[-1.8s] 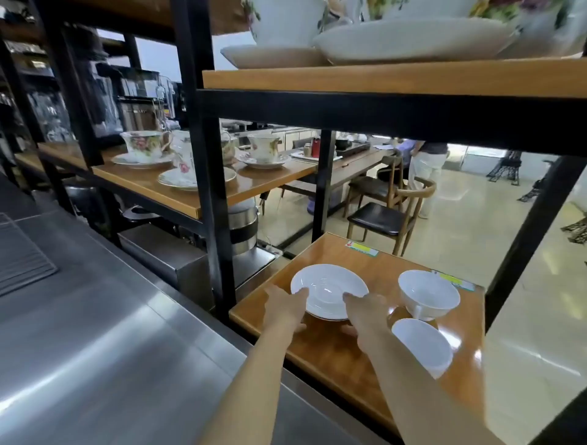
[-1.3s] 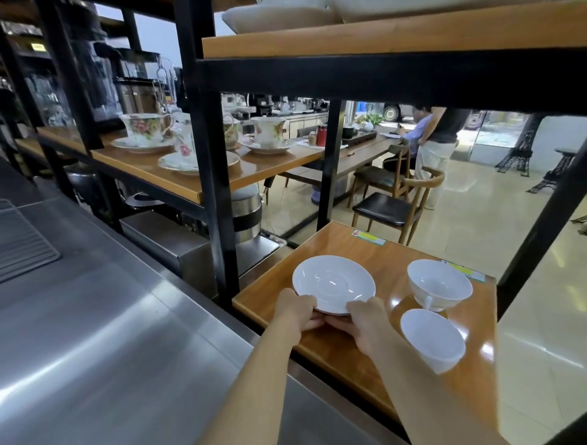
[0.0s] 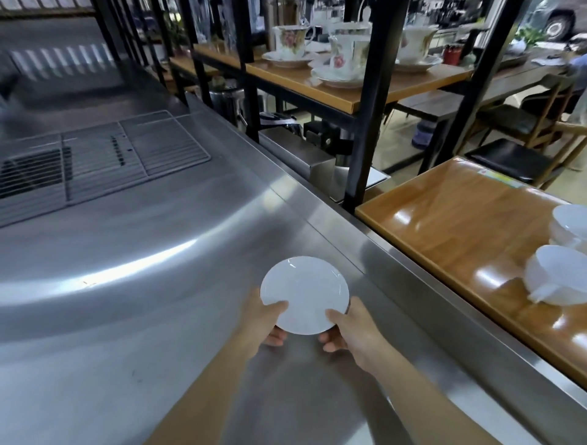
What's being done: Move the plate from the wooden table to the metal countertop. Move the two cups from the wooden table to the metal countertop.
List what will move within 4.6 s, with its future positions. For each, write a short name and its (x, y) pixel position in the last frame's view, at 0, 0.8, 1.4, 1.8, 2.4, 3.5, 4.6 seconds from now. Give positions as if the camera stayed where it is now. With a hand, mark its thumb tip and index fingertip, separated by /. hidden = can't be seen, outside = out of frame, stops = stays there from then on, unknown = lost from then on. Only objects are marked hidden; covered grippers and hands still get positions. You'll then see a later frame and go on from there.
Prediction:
small white cup: (559, 275) (559, 275) (559, 275) (565, 271) (525, 260) (284, 263) (159, 425)
wide white cup: (571, 227) (571, 227) (571, 227) (571, 227) outside (437, 250) (238, 403)
left hand: (286, 299)/(278, 292) (269, 281)/(249, 287) (505, 270)/(470, 252) (569, 276)/(560, 283) (502, 259)/(504, 271) (271, 293)/(274, 309) outside
right hand: (331, 312)/(320, 303) (334, 306)/(341, 305) (585, 229)/outside outside (561, 225)/(561, 245) (469, 271)/(480, 294) (274, 426)/outside

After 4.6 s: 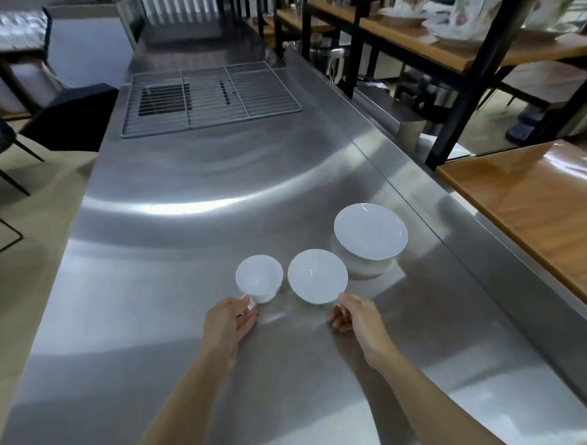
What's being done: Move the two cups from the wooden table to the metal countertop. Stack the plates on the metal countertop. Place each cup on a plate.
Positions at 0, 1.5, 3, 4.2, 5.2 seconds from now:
plain white saucer: (371, 231) (374, 217) (265, 235) (270, 234) (270, 234)
small white cup: (259, 278) hidden (265, 290) (272, 250) (377, 218)
left hand: (249, 300)/(247, 309) (341, 220)/(338, 218) (241, 240)/(231, 245) (266, 273)/(270, 231) (369, 237)/(364, 209)
right hand: (341, 297)/(348, 314) (402, 229)/(421, 231) (291, 242)/(305, 245) (280, 267)/(281, 229) (381, 235)/(383, 204)

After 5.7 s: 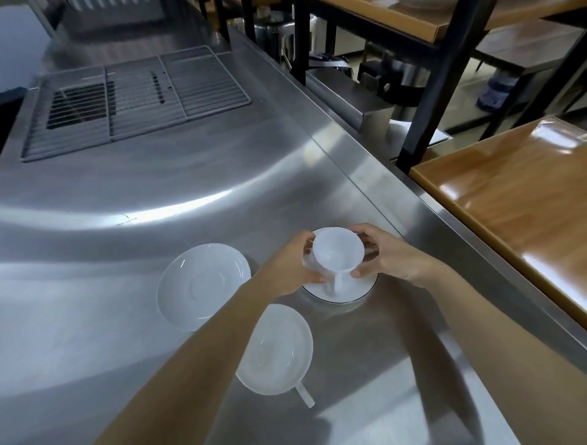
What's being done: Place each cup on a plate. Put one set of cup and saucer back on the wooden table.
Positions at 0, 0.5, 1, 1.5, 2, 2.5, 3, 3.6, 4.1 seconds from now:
dark-rimmed white saucer: (340, 280) (340, 280) (340, 280) (340, 280) (340, 280) (340, 280) (340, 280) (352, 263) (517, 215)
small white cup: (337, 251) (338, 252) (338, 252) (338, 252) (338, 252) (338, 252) (338, 252) (355, 233) (530, 180)
wide white cup: (275, 349) (275, 349) (267, 340) (197, 271) (198, 273) (199, 278) stops
left hand: (329, 281)/(322, 244) (237, 310)/(216, 304) (223, 346)/(240, 341) (152, 265)/(171, 262) (159, 266)/(174, 264) (169, 232)/(167, 232) (319, 245)/(307, 255) (345, 234)/(328, 237) (517, 168)/(478, 178)
right hand: (351, 277)/(340, 234) (285, 304)/(295, 301) (296, 314)/(295, 330) (233, 253)/(227, 265) (234, 259)/(228, 268) (253, 236)/(250, 247) (366, 242)/(376, 252) (377, 232)/(378, 244) (568, 184)/(554, 191)

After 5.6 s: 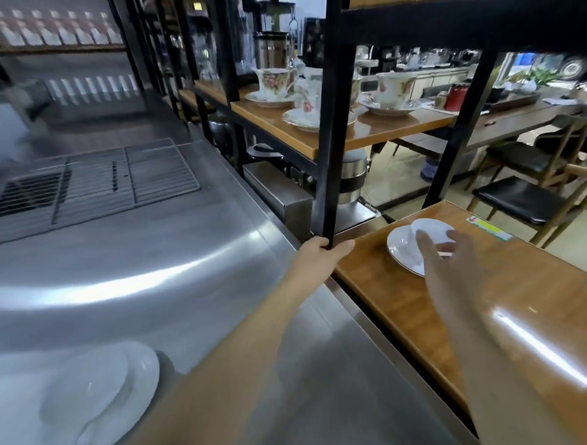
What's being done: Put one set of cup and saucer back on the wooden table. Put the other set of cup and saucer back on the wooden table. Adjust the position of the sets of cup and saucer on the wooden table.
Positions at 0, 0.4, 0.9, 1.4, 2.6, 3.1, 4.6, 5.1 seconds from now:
plain white saucer: (115, 404) (115, 404) (97, 423) (133, 383) (511, 342) (543, 332) stops
dark-rimmed white saucer: (409, 251) (409, 251) (409, 251) (409, 251) (409, 251) (409, 251) (430, 258) (436, 261)
wide white cup: (84, 388) (84, 388) (68, 397) (94, 357) (561, 323) outside stops
left hand: (352, 234)/(331, 235) (130, 295)/(125, 294) (40, 394)/(44, 407) (102, 359)/(111, 348) (491, 293)/(479, 294) (504, 282)/(462, 286) (401, 236)/(396, 246) (421, 253)/(399, 235)
right hand: (423, 225)/(444, 226) (202, 313)/(234, 296) (103, 383)/(130, 379) (157, 348)/(167, 351) (551, 326)/(570, 345) (571, 323)/outside (433, 291)/(435, 265) (427, 286)/(438, 266)

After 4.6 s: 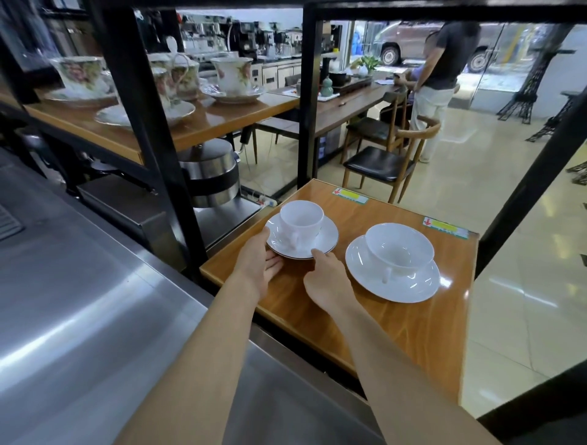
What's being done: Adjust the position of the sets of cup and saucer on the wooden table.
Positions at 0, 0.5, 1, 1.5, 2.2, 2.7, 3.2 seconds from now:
wide white cup: (399, 250) (399, 250) (399, 250) (421, 261) (412, 254) (414, 255) (409, 256)
left hand: (272, 226)/(274, 237) (295, 238)/(273, 225) (294, 234)/(287, 223) (367, 238)/(358, 233) (370, 203)/(366, 220) (366, 205)/(367, 220) (357, 204)/(359, 221)
right hand: (313, 272)/(312, 245) (308, 268)/(314, 245) (311, 266)/(317, 240) (420, 262)/(420, 252) (439, 254)/(444, 253) (442, 265)/(428, 261) (441, 259)/(416, 253)

